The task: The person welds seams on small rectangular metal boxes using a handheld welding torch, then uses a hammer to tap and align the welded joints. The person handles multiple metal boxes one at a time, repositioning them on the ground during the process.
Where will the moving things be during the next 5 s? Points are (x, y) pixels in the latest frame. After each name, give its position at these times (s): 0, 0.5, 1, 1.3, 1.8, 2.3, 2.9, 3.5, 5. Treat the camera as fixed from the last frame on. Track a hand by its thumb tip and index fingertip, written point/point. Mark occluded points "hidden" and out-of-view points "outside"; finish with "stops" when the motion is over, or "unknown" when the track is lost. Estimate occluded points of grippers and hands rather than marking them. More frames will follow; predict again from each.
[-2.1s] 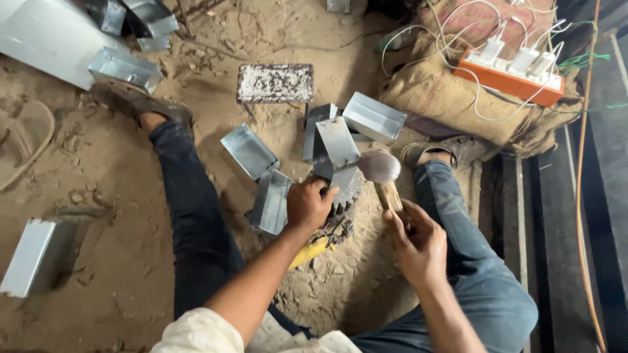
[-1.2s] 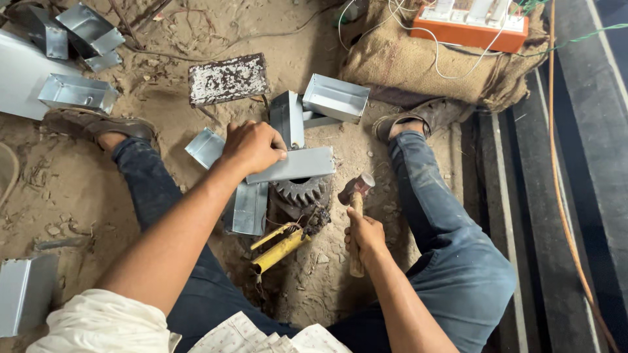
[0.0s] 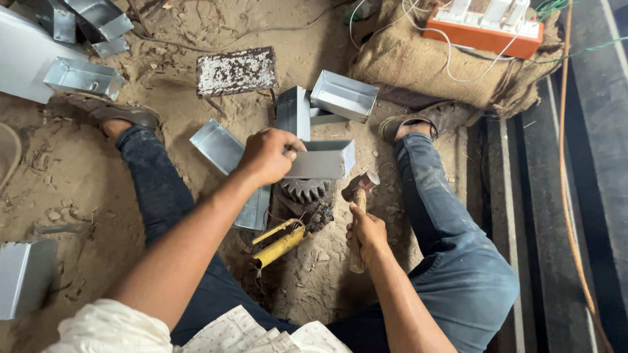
wooden-handled hammer: (359, 211) (368, 203) (378, 186) (348, 182) (357, 181) (370, 207) (375, 211) (368, 224) (362, 203)
rectangular sheet-metal box: (317, 161) (316, 147) (313, 150) (317, 149) (314, 145) (309, 146) (309, 153) (298, 152) (306, 161)
left hand: (294, 154)/(303, 153) (306, 180)/(301, 177) (321, 182)/(309, 184) (322, 181)/(308, 185) (320, 180)/(308, 184) (319, 179)/(307, 181) (287, 155)/(284, 159) (294, 171)/(280, 170) (259, 201)/(255, 196)
right hand: (352, 206)/(350, 216) (360, 203)/(358, 210) (376, 217)/(386, 189) (354, 211)/(367, 175) (358, 209)/(374, 176) (360, 211)/(364, 211) (361, 216)/(367, 228) (360, 213)/(363, 221) (365, 216)/(371, 205)

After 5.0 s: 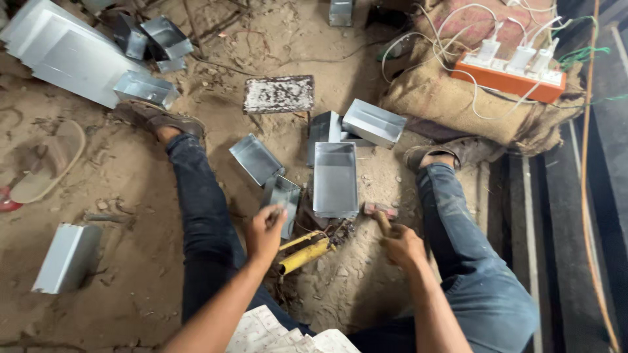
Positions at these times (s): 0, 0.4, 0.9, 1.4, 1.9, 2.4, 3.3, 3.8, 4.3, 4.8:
wooden-handled hammer: (385, 225) (401, 226) (397, 223) (397, 224) (397, 223) (396, 222) stops
left hand: (290, 212)/(286, 207) (288, 236)/(286, 231) (290, 238)/(291, 233) (292, 238)/(292, 234) (294, 239)/(294, 235) (294, 240)/(294, 236) (294, 240)/(294, 236) (296, 240)/(290, 224) (299, 246)/(292, 217) (297, 247)/(292, 219)
right hand: (387, 237)/(392, 228) (416, 241)/(410, 228) (396, 234)/(409, 220) (397, 232)/(408, 216) (396, 231)/(407, 216) (396, 232)/(406, 215) (389, 225)/(409, 211) (383, 217)/(403, 185) (358, 231)/(368, 194) (378, 224)/(389, 194)

